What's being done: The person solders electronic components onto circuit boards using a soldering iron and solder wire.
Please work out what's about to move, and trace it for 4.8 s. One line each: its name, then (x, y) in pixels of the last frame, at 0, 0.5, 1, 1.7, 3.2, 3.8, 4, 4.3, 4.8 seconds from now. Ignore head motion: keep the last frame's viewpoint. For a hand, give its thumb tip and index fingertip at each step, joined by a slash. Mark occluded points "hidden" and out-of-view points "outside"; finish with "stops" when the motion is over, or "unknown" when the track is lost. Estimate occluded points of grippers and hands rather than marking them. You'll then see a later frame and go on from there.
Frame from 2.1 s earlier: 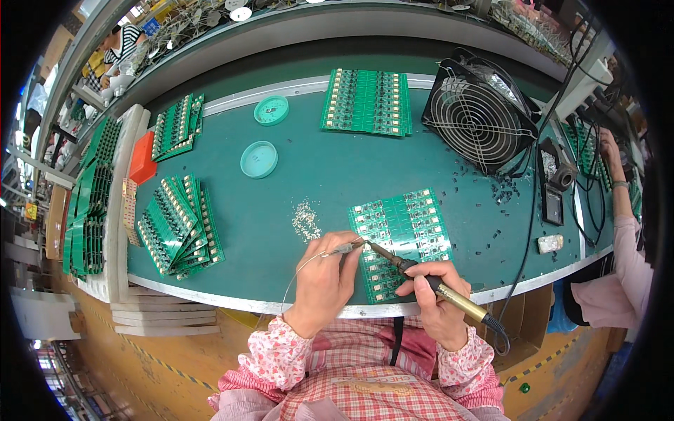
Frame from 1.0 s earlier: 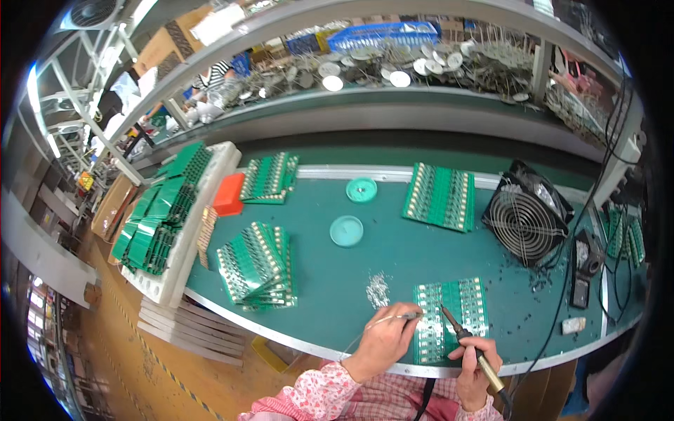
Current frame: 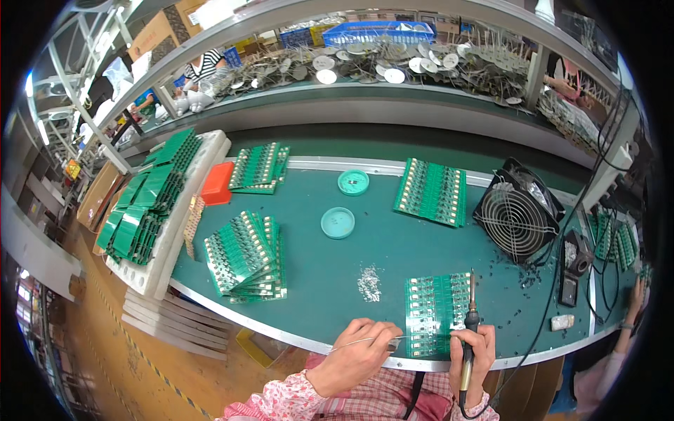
soldering iron: (470, 335) (472, 333) (474, 334) (473, 335) (469, 337) (470, 337) (475, 355) (468, 357) (465, 356)
metal tweezers: (392, 343) (337, 299) (328, 283) (331, 284) (394, 314) stops
thin solder wire: (353, 342) (312, 310) (307, 299) (309, 297) (357, 320) stops
left hand: (389, 348)/(400, 335) (359, 309)/(359, 298) (348, 288)/(345, 282) (349, 288)/(348, 283) (402, 319)/(405, 312) stops
right hand: (450, 342)/(454, 336) (456, 338)/(460, 330) (457, 341)/(461, 334) (456, 342)/(460, 333) (449, 343)/(456, 333) (452, 342)/(460, 333) (464, 357)/(468, 349) (462, 360)/(458, 354) (459, 357)/(455, 352)

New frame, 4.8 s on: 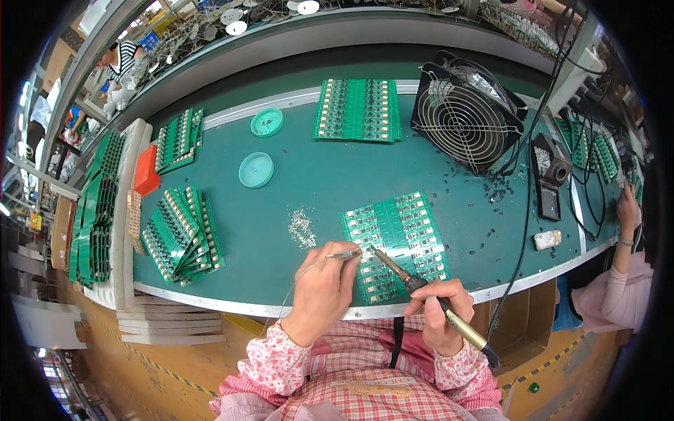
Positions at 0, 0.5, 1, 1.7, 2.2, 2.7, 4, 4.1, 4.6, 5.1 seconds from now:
soldering iron: (432, 298) (422, 293) (419, 299) (435, 291) (436, 287) (440, 286) (439, 292) stops
metal tweezers: (342, 255) (342, 256) (344, 256) (354, 258) (292, 257) (261, 249) (262, 247) (275, 255) (332, 270) (335, 271)
thin solder wire: (300, 273) (300, 275) (300, 276) (313, 274) (264, 273) (242, 272) (244, 269) (254, 272) (298, 281) (300, 283)
right hand: (423, 301)/(419, 294) (409, 289)/(404, 286) (403, 296)/(402, 293) (435, 290)/(428, 291) (433, 285)/(425, 284) (440, 285)/(432, 284) (435, 289)/(428, 287) (433, 289)/(426, 286) (430, 290)/(422, 287) (428, 291)/(421, 288)

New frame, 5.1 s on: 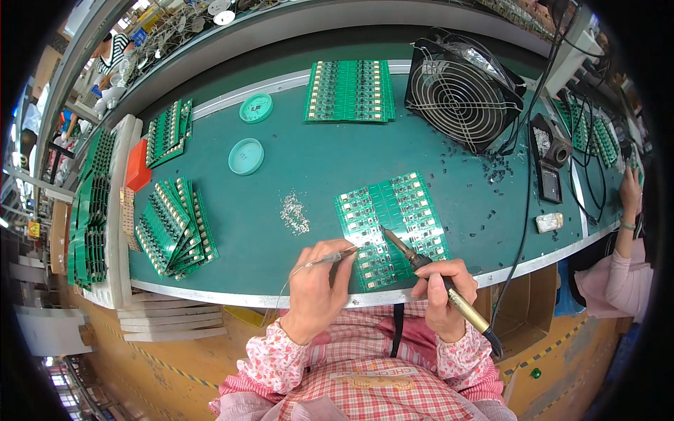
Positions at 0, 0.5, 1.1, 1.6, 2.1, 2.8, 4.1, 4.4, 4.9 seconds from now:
soldering iron: (436, 277) (436, 287) (429, 296) (430, 288) (426, 286) (422, 293) (421, 273) (447, 250) (450, 254)
metal tweezers: (331, 257) (334, 257) (336, 256) (338, 256) (339, 256) (341, 255) (324, 295) (267, 240) (266, 247)
thin solder wire: (295, 270) (296, 270) (296, 271) (297, 272) (298, 273) (298, 273) (283, 295) (247, 260) (247, 260)
right hand: (429, 276)/(421, 273) (429, 286)/(423, 283) (425, 302)/(419, 296) (423, 285)/(416, 286) (415, 281)/(409, 283) (408, 291)/(405, 287) (401, 284)/(404, 280) (428, 255)/(430, 250) (432, 263)/(433, 257)

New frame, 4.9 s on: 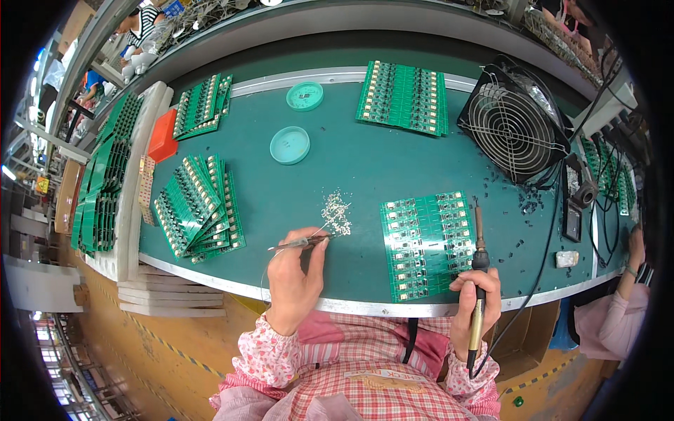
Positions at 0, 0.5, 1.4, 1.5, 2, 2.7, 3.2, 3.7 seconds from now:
soldering iron: (480, 276) (479, 276) (475, 281) (474, 283) (481, 302) (480, 319) (476, 318) (456, 309)
metal tweezers: (299, 243) (300, 244) (365, 272) (367, 272) (367, 275) (369, 274) stops
thin solder wire: (277, 254) (277, 254) (329, 279) stops
left hand: (320, 243)/(320, 235) (321, 245)/(320, 237) (381, 274)/(384, 265) (383, 275)/(386, 266) stops
right hand: (462, 282)/(464, 277) (464, 283)/(464, 277) (458, 282)/(466, 271) (457, 283)/(466, 271) (478, 302)/(471, 291) (487, 333)/(474, 316) (481, 321)/(467, 311) (450, 303)/(442, 304)

